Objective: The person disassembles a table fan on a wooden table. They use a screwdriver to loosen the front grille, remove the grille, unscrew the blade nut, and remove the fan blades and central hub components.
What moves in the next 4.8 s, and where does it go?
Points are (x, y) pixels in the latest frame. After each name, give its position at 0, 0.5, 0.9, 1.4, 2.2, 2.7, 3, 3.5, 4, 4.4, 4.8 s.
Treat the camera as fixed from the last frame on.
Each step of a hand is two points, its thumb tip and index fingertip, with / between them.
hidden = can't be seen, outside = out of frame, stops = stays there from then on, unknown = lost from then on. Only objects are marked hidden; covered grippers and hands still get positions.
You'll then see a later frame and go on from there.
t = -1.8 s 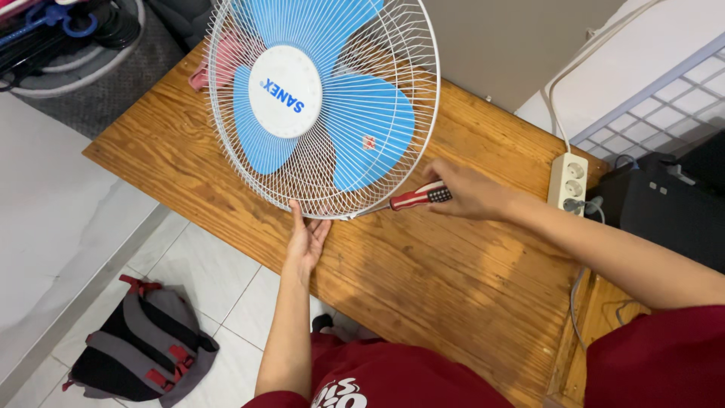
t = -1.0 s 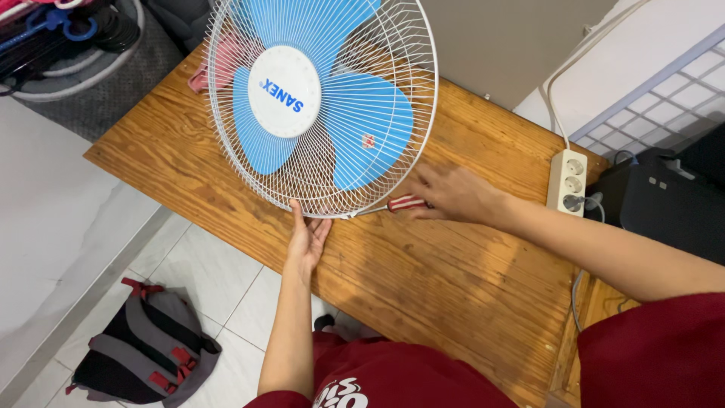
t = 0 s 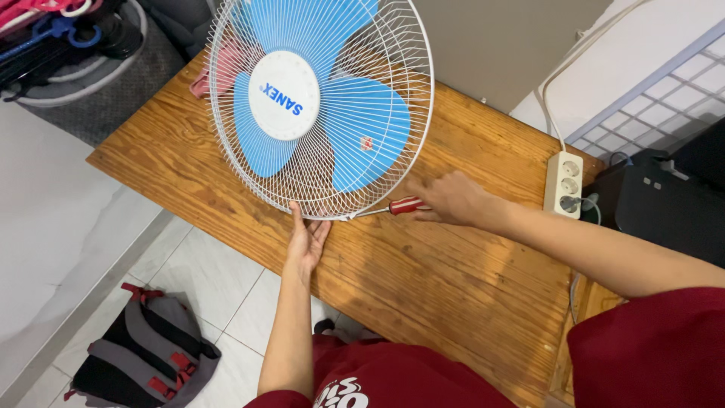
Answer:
right hand: (414, 215)/(414, 189) (422, 210)/(405, 201) (407, 210)/(423, 191) (415, 202)/(400, 193) (410, 207)/(418, 198) (426, 201)/(410, 194) (405, 212)/(419, 191) (404, 211)/(401, 191) (411, 218)/(399, 193) (414, 202)/(398, 197) (395, 211)/(410, 192)

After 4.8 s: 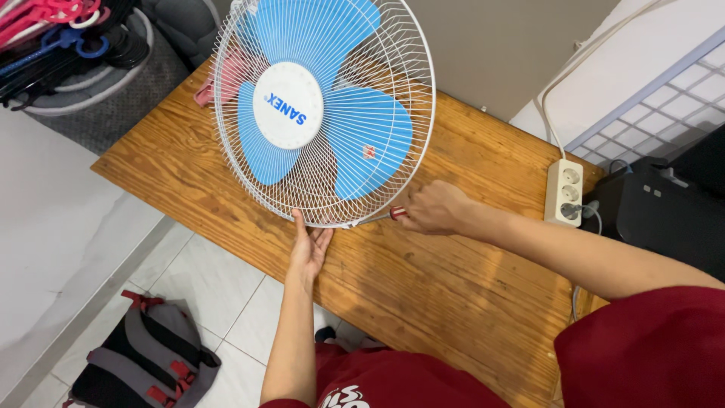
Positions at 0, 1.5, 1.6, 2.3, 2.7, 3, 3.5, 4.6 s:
flag-pattern screwdriver: (403, 212) (408, 213) (407, 213) (409, 204) (409, 213) (413, 220) (420, 250) (392, 263)
table fan with blue blades: (319, 109) (318, 109) (318, 108) (319, 108) (317, 106) (317, 107) (321, 109) (307, 95)
left hand: (294, 211)/(311, 213) (293, 212)/(310, 216) (294, 212)/(310, 215) (293, 211)/(307, 218) (293, 211)/(308, 215) (294, 212)/(311, 214) (294, 215)/(310, 217) (212, 167)/(210, 166)
right hand: (397, 217)/(412, 198) (413, 215)/(395, 201) (401, 222)/(394, 196) (399, 215)/(397, 207) (398, 222)/(402, 207) (409, 227)/(403, 219) (405, 240)/(419, 239) (419, 141)/(422, 139)

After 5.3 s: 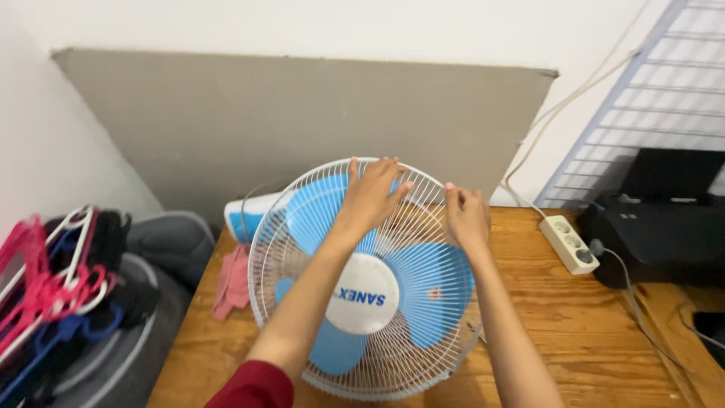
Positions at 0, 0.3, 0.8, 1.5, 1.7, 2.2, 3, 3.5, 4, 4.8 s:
white grille retaining ring: (362, 278) (363, 274) (360, 274) (361, 273) (359, 272) (370, 276) (366, 276) (356, 286) (359, 294) (434, 317)
left hand: (410, 183)/(403, 169) (433, 156)/(419, 168) (429, 159)/(420, 167) (427, 156)/(418, 166) (427, 157)/(416, 167) (294, 161)/(294, 183) (278, 165)/(284, 188) (276, 187)/(278, 199) (255, 252)/(251, 244) (316, 312)/(305, 281)
right hand: (447, 185)/(451, 191) (450, 182)/(456, 194) (449, 184)/(454, 196) (447, 183)/(451, 193) (445, 180)/(450, 192) (338, 159)/(352, 159) (301, 163)/(317, 169) (327, 179)/(340, 177) (449, 238)/(463, 222) (569, 299)/(564, 290)

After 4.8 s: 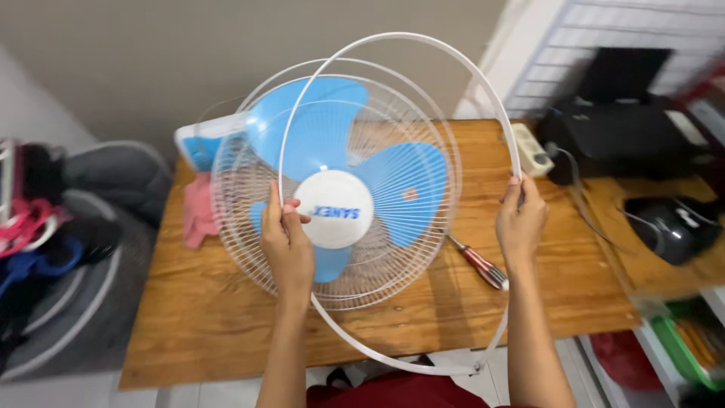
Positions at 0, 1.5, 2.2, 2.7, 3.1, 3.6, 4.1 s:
white grille retaining ring: (400, 204) (546, 165) (539, 176) (535, 169) stops
left hand: (289, 206)/(275, 180) (477, 192)/(447, 177) (465, 193)/(442, 178) (520, 162)/(512, 150) (471, 129)/(471, 119) (268, 177)/(261, 170) (241, 179)/(213, 176)
right hand: (515, 178)/(511, 173) (577, 109)/(588, 96) (566, 116)/(581, 96) (548, 109)/(548, 101) (488, 125)/(482, 121) (414, 155)/(434, 135) (426, 167)/(449, 162)

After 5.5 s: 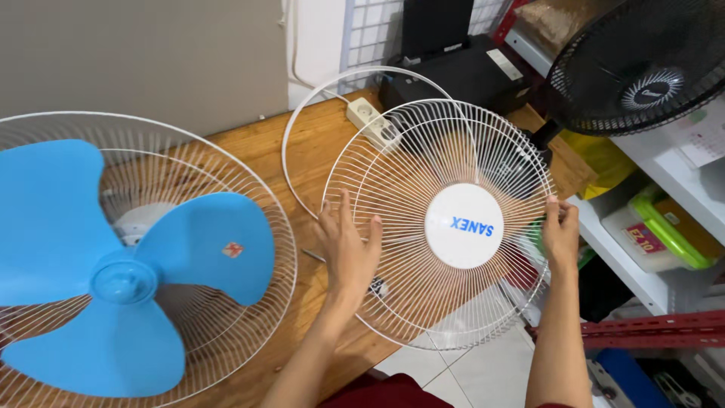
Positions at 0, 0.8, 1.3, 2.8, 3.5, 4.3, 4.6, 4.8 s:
white SANEX front grille: (463, 226) (427, 183) (425, 178) (358, 215) stops
table fan with blue blades: (127, 266) (127, 266) (127, 266) (117, 263) (116, 265) (99, 271) (112, 262) (114, 261)
blue blade nut: (122, 283) (122, 283) (122, 283) (122, 283) (122, 283) (94, 291) (109, 281) (112, 280)
left hand: (377, 221)/(342, 191) (358, 186)/(326, 173) (356, 181)/(329, 170) outside outside outside outside outside
right hand: (552, 199)/(552, 205) (500, 149)/(508, 150) (495, 146)/(508, 138) (253, 240)/(287, 222) (255, 243)/(273, 228) (40, 321)/(73, 290) (66, 313)/(90, 290) (74, 313)/(90, 296)

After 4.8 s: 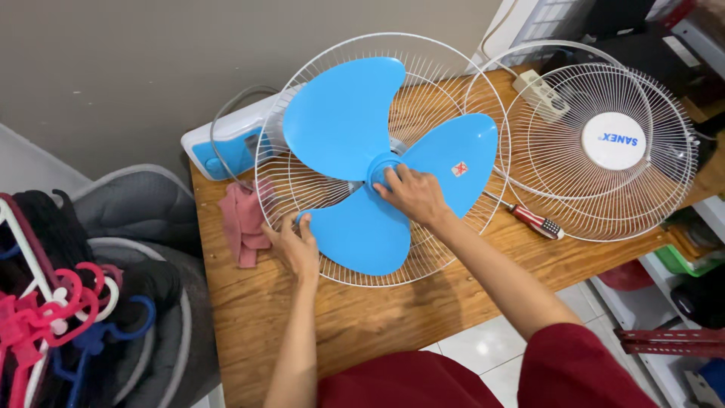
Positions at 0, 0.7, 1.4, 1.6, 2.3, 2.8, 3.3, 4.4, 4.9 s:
left hand: (307, 215)/(298, 215) (307, 217)/(297, 218) (307, 218)/(298, 217) (309, 219)/(295, 207) (349, 224)/(341, 203) stops
right hand: (375, 187)/(391, 175) (372, 175)/(397, 175) (377, 181)/(400, 177) (394, 167)/(408, 191) (387, 177)/(402, 189) (381, 195)/(380, 178) (385, 179)/(399, 190) (382, 184)/(395, 180) (385, 200)/(384, 176)

